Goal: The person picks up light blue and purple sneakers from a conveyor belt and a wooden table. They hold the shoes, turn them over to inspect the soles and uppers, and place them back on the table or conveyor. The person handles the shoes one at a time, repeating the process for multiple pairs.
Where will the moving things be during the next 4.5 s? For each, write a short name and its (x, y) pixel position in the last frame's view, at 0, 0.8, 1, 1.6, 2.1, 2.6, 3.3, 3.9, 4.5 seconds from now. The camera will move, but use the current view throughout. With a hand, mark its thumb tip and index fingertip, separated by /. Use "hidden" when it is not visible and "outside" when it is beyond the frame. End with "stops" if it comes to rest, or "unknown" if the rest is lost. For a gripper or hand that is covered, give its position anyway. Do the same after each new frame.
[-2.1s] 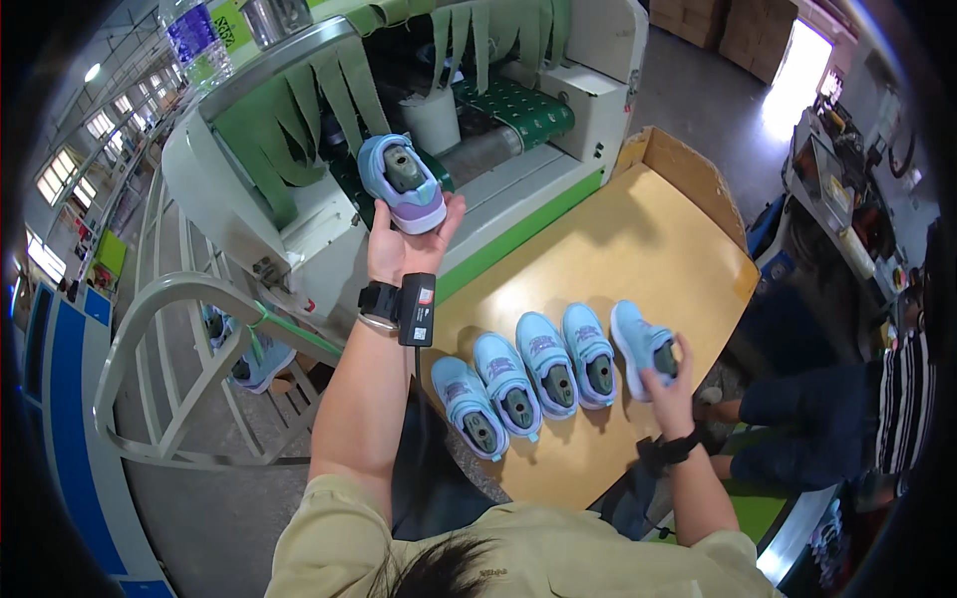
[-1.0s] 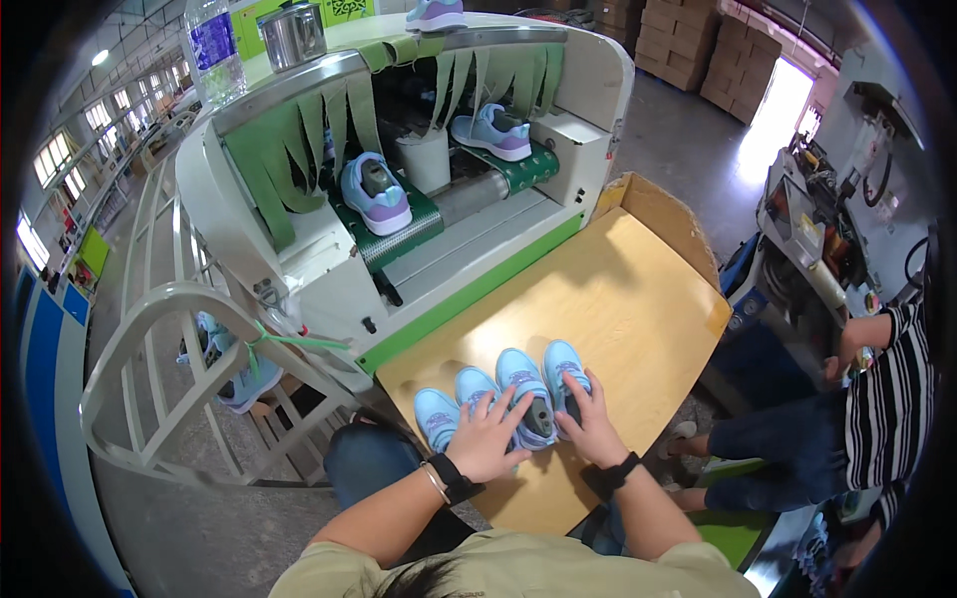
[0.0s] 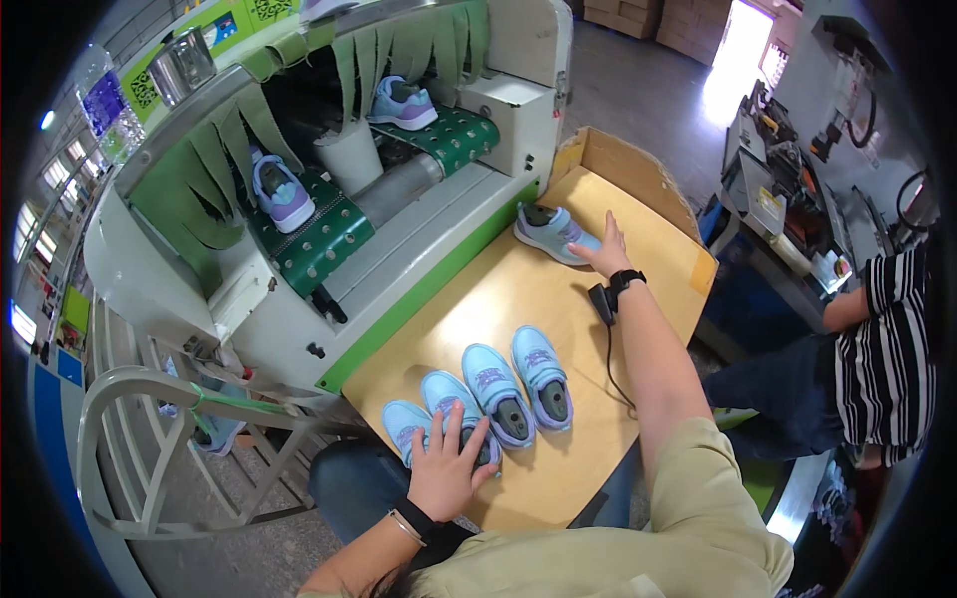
light blue and purple sneaker: (556, 235) (546, 251) (535, 263) (566, 307) (574, 383) stops
light blue and purple sneaker: hidden hidden hidden hidden (581, 268) (581, 268) (517, 297) (616, 376) (616, 381)
left hand: (492, 467)/(485, 421) (486, 465)/(475, 421) (479, 466)/(469, 422) (474, 466)/(467, 422) (475, 468)/(466, 421) (477, 466)/(469, 421) (484, 462)/(473, 418) (481, 461)/(471, 417) (485, 449)/(473, 410)
right hand: (570, 251)/(600, 220) (545, 249)/(576, 222) (530, 275)/(546, 245) (533, 287)/(548, 273) (567, 369)/(561, 365) (544, 302)/(556, 277) (524, 306)/(544, 259) (617, 380)/(642, 353) (617, 370)/(641, 344)

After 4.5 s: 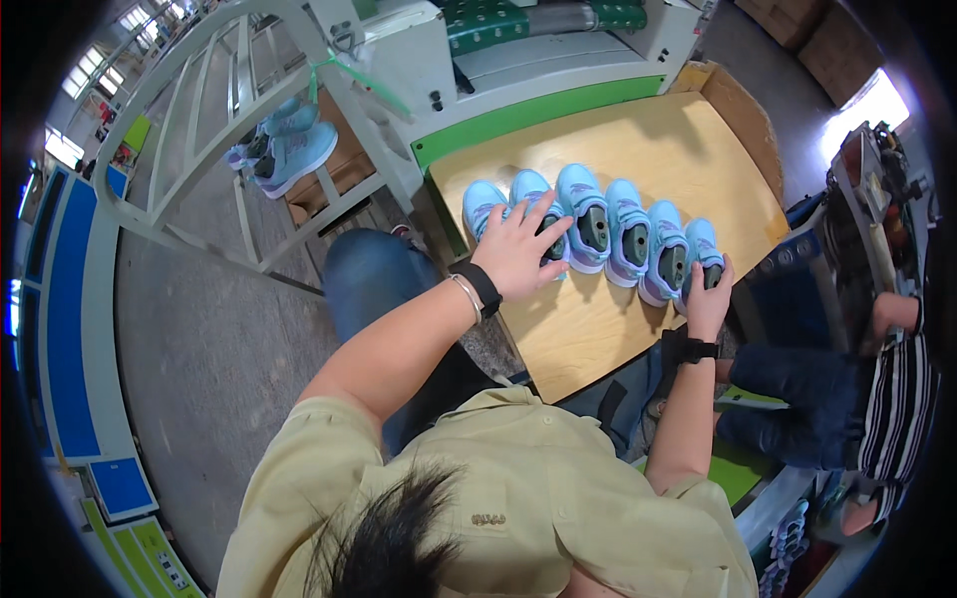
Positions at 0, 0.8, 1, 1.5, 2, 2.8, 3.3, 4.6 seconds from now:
light blue and purple sneaker: (703, 257) (701, 248) (701, 243) (701, 243) (709, 249) outside outside outside
light blue and purple sneaker: hidden (658, 113) (658, 113) (636, 100) outside outside stops
light blue and purple sneaker: hidden hidden hidden hidden hidden hidden (687, 124) (606, 119)
left hand: (561, 265)/(568, 219) (577, 168)/(585, 168) (563, 149)/(573, 153) (550, 115)/(560, 130) outside/(548, 12) (488, 46)/(516, 37) (510, 71)/(512, 64) (549, 113)/(609, 141)
right hand: (698, 265)/(725, 255) (701, 258)/(719, 265) (701, 161)/(723, 162) (653, 111)/(660, 97) (691, 291)/(722, 265) outside (695, 89)/(704, 79) (641, 63)/(641, 65)

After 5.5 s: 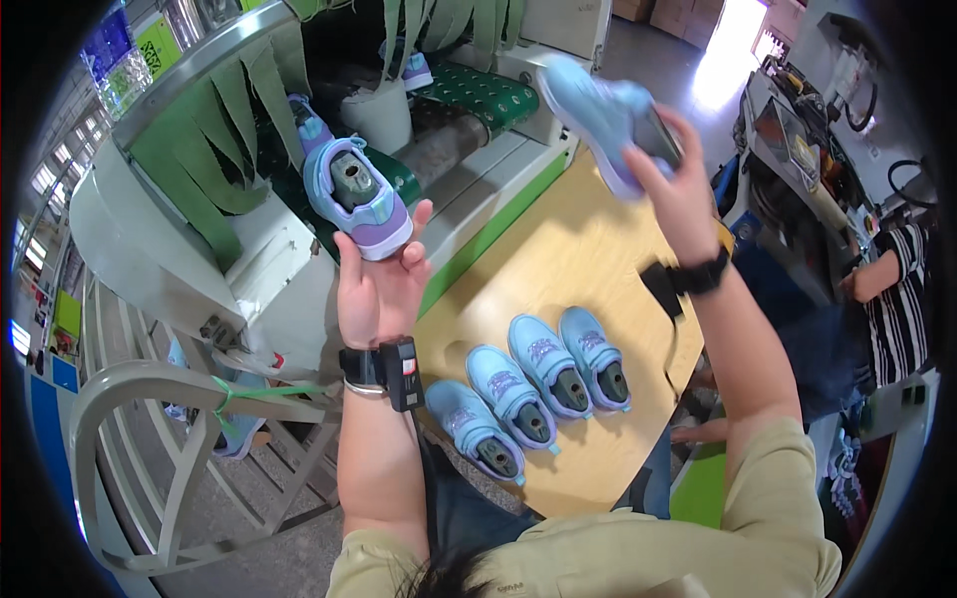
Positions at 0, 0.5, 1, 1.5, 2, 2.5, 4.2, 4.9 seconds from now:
light blue and purple sneaker: (595, 359) (595, 359) (595, 359) (595, 359) (595, 359) (597, 354) (423, 83) (423, 83)
light blue and purple sneaker: (610, 126) (453, 69) (453, 69) (453, 69) (453, 69) (453, 69) hidden hidden
light blue and purple sneaker: (356, 196) (326, 167) (326, 167) (326, 167) (326, 167) (326, 167) hidden hidden
light blue and purple sneaker: hidden hidden (643, 234) (534, 225) (547, 237) (396, 230) (276, 163) (276, 163)
light blue and purple sneaker: hidden hidden hidden hidden hidden hidden (568, 249) (391, 244)
left hand: (333, 231)/(392, 197) (372, 249)/(419, 221) (454, 293)/(462, 286) (465, 291)/(474, 283) (468, 280)/(477, 278) (371, 257)/(452, 230) (469, 285)/(478, 280) (364, 253)/(421, 223)
right hand: (627, 156)/(652, 114) (544, 190)/(525, 152) (618, 318)/(618, 288) (553, 241)/(548, 196) (573, 253)/(551, 229) (603, 384)/(624, 331) (592, 266)/(585, 231) (563, 402)/(579, 347)

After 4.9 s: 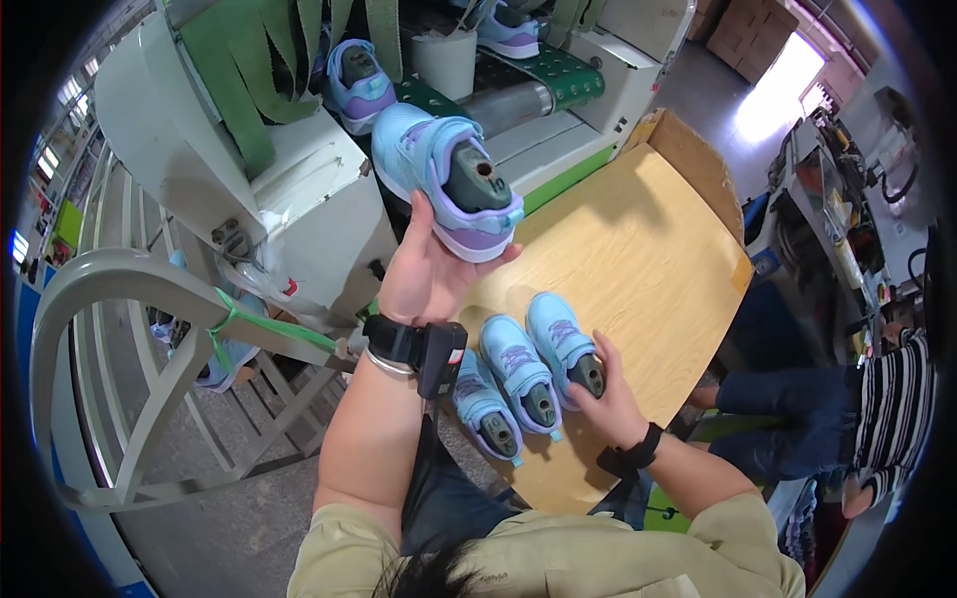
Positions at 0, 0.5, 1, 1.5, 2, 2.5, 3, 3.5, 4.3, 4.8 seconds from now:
light blue and purple sneaker: (565, 348) (575, 54) (540, 37) (540, 37) (540, 37) (540, 37) (540, 37) (540, 37) hidden hidden
light blue and purple sneaker: (520, 374) (520, 374) (520, 374) (520, 374) (520, 374) (520, 374) (520, 374) (520, 374) (543, 38) (504, 43)
light blue and purple sneaker: (447, 179) (424, 152) (402, 136) (378, 101) stops
light blue and purple sneaker: hidden hidden hidden (793, 310) (793, 310) (641, 181) (657, 217) (412, 140) (391, 123) (391, 101)
left hand: (405, 191)/(469, 173) (422, 200)/(471, 183) (398, 191)/(450, 164) (455, 214)/(492, 210) (477, 241)/(498, 239) (481, 243)/(497, 240) (501, 250)/(513, 244) (398, 212)/(462, 188) (353, 199)/(434, 163) (433, 212)/(484, 197)
right hand: (570, 389)/(596, 335) (589, 63)/(611, 41) (585, 285)/(595, 231) (591, 404)/(606, 347) (611, 353)/(619, 331) (604, 200)/(636, 168) (654, 208)/(680, 205) (449, 171)/(483, 102) (558, 52)/(574, 12) (556, 340)/(551, 291)

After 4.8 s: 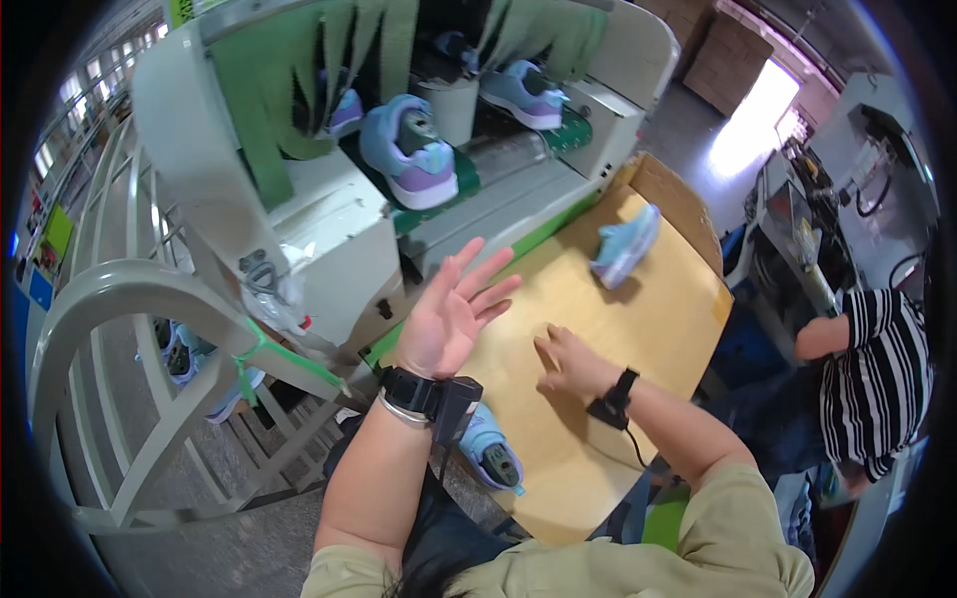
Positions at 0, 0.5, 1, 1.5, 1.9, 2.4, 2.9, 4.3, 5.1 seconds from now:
light blue and purple sneaker: (489, 448) (489, 448) (489, 448) (489, 448) (476, 443) (560, 122) (523, 81) stops
light blue and purple sneaker: (625, 245) (587, 256) (589, 324) (453, 228) (438, 210) (414, 191) (375, 112) stops
light blue and purple sneaker: hidden hidden hidden hidden hidden hidden (672, 283) (545, 348) (539, 362)
left hand: (443, 254)/(487, 241) (487, 278)/(510, 274) (478, 283)/(492, 279) (438, 256)/(467, 229) (420, 250)/(450, 222) (400, 247)/(431, 211) (451, 264)/(481, 237) (516, 332)/(499, 297) (521, 365)/(510, 326)
right hand: (543, 376)/(539, 330) (564, 290)/(587, 245) (596, 336)/(607, 318) (486, 248)/(505, 201) (473, 478)/(473, 407) (572, 130)/(594, 101) (532, 383)/(540, 338) (537, 380)/(572, 327) (516, 387)/(536, 345)

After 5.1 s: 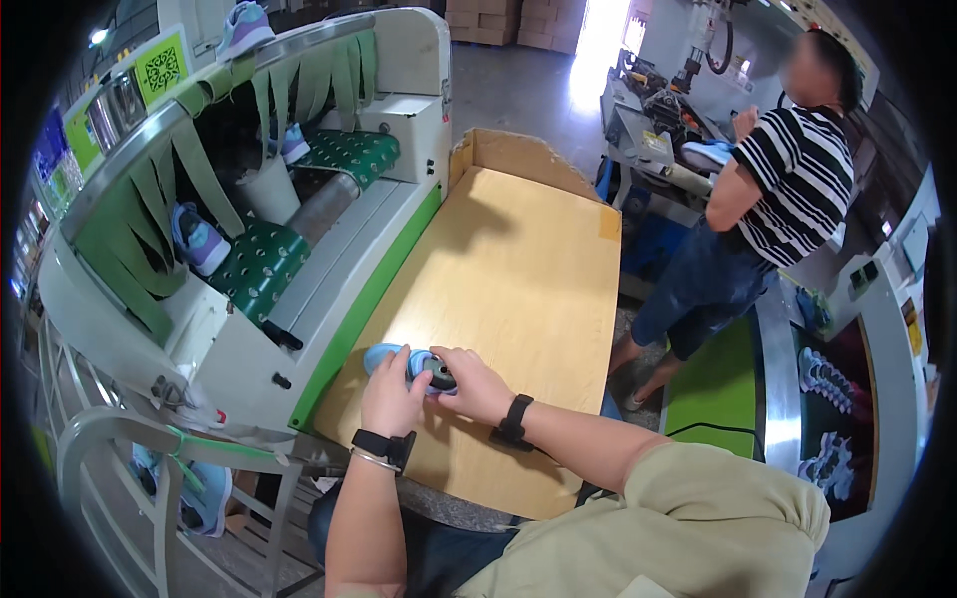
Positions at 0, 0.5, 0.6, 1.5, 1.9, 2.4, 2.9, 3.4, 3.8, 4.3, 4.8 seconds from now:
light blue and purple sneaker: (411, 368) (411, 369) (410, 370) (410, 377) (410, 382) (410, 382) (386, 265) (293, 147) stops
light blue and purple sneaker: (709, 154) (709, 154) (709, 154) (411, 322) (414, 325) (312, 292) (248, 278) (222, 249) stops
light blue and purple sneaker: hidden hidden hidden hidden hidden hidden hidden (557, 204) (557, 204) (504, 164) (488, 186)
right hand: (433, 395)/(432, 352) (435, 396)/(433, 352) (434, 396)/(433, 353) (464, 348)/(430, 304) (435, 336)/(437, 313) (425, 304)/(409, 265) (428, 272)/(444, 222) (369, 173)/(364, 124) (442, 295)/(427, 265) (486, 202)/(487, 173) (508, 224)/(504, 217)

